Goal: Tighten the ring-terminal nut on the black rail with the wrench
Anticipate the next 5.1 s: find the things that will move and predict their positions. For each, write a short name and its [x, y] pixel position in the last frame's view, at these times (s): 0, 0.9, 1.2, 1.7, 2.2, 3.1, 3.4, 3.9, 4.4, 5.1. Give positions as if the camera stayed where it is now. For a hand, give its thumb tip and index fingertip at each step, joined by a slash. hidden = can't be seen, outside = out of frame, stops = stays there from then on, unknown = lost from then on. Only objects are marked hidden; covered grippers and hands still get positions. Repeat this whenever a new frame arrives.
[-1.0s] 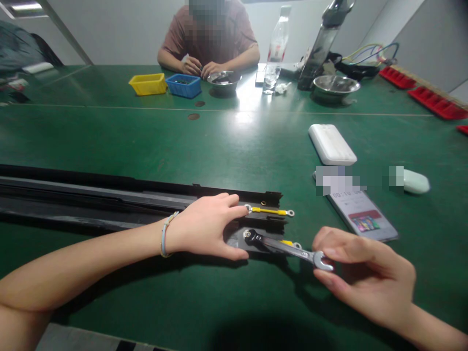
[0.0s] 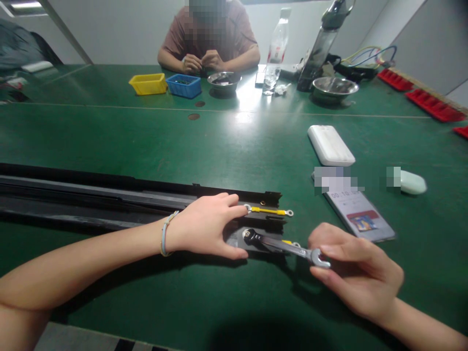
silver combination wrench: [287, 248] [283, 230] [285, 240] [283, 252] [281, 228] [280, 245] [274, 227] [287, 241] [288, 266] [284, 235]
left hand: [245, 257]/[244, 219] [247, 262]/[245, 223] [245, 259]/[244, 221] [242, 258]/[240, 220] [245, 262]/[243, 223] [240, 258]/[239, 221] [238, 258]/[238, 221] [245, 265]/[243, 224] stops
right hand: [311, 264]/[321, 254] [310, 228]/[311, 219] [314, 248]/[322, 239] [310, 268]/[316, 261] [307, 225]/[307, 213] [306, 255]/[310, 244] [300, 225]/[297, 211] [318, 247]/[319, 236] [314, 287]/[321, 275] [311, 235]/[306, 219]

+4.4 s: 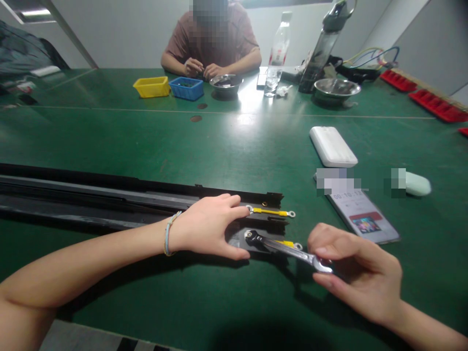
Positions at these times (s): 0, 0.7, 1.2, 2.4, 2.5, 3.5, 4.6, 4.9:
silver combination wrench: [289, 252] [286, 227] [285, 248] [287, 234] [286, 238] [282, 226] [280, 229] [278, 226]
right hand: [312, 270]/[318, 257] [310, 226]/[305, 212] [306, 269]/[310, 256] [309, 244]/[310, 231] [307, 251]/[310, 239] [308, 225]/[306, 211] [305, 228]/[306, 219] [304, 222]/[303, 213]

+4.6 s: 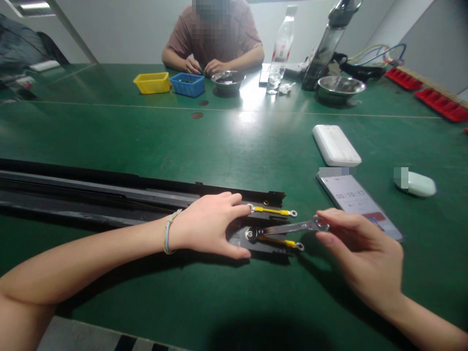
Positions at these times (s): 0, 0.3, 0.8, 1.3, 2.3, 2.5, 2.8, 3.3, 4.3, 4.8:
silver combination wrench: [287, 229] [285, 226] [289, 239] [287, 232] [289, 243] [289, 245] [287, 235] [280, 223] [287, 235] [282, 225]
right hand: [315, 229]/[317, 220] [314, 222]/[312, 212] [318, 252]/[324, 240] [314, 236]/[320, 226] [313, 260]/[323, 248] [312, 264]/[320, 255] [317, 243]/[320, 233] [306, 219]/[303, 204] [317, 245]/[321, 236] [310, 223]/[311, 212]

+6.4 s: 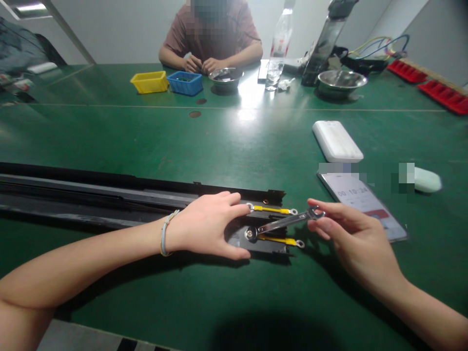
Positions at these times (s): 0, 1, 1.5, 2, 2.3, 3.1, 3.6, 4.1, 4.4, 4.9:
silver combination wrench: [284, 222] [297, 242] [289, 223] [294, 238] [293, 242] [288, 221] [295, 248] [295, 243] [289, 227] [290, 229]
right hand: [310, 218]/[307, 205] [327, 267]/[329, 248] [313, 219]/[309, 205] [324, 258]/[324, 241] [327, 267]/[324, 252] [316, 217]/[308, 206] [332, 271]/[325, 251] [330, 259]/[323, 242] [317, 225]/[309, 210] [319, 232]/[315, 220]

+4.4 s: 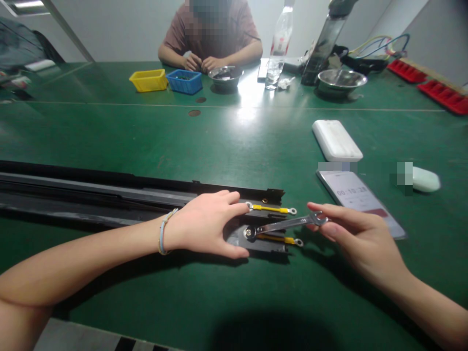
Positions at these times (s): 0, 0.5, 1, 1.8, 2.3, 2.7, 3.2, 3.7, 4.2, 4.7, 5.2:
silver combination wrench: [286, 224] [286, 226] [289, 243] [283, 221] [287, 228] [289, 241] [287, 230] [281, 220] [285, 225] [289, 241] [284, 228]
right hand: [314, 222]/[307, 206] [316, 229]/[312, 217] [323, 277]/[323, 257] [308, 217]/[300, 202] [312, 232]/[311, 221] [312, 262]/[317, 248] [312, 237]/[311, 225] [307, 214]/[296, 197] [311, 225]/[306, 211] [317, 265]/[320, 251] [312, 231]/[307, 218]

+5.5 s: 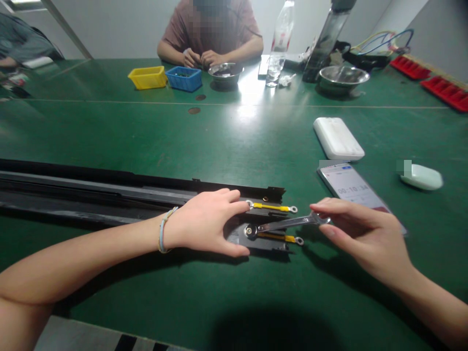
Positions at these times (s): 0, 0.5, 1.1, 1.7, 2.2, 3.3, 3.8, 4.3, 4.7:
silver combination wrench: [287, 223] [293, 237] [292, 230] [288, 221] [295, 238] [290, 222] [298, 234] [297, 237] [291, 223]
left hand: [247, 253]/[245, 215] [249, 245]/[247, 210] [248, 250]/[246, 214] [248, 252]/[247, 214] [250, 247]/[248, 212] [252, 254]/[249, 216] [252, 246]/[250, 212] [253, 245]/[249, 211] [251, 252]/[248, 214]
right hand: [316, 224]/[312, 211] [319, 257]/[323, 241] [320, 236]/[319, 225] [316, 217]/[307, 202] [327, 260]/[325, 243] [319, 220]/[310, 205] [322, 250]/[328, 236] [322, 258]/[327, 243] [322, 222]/[311, 205]

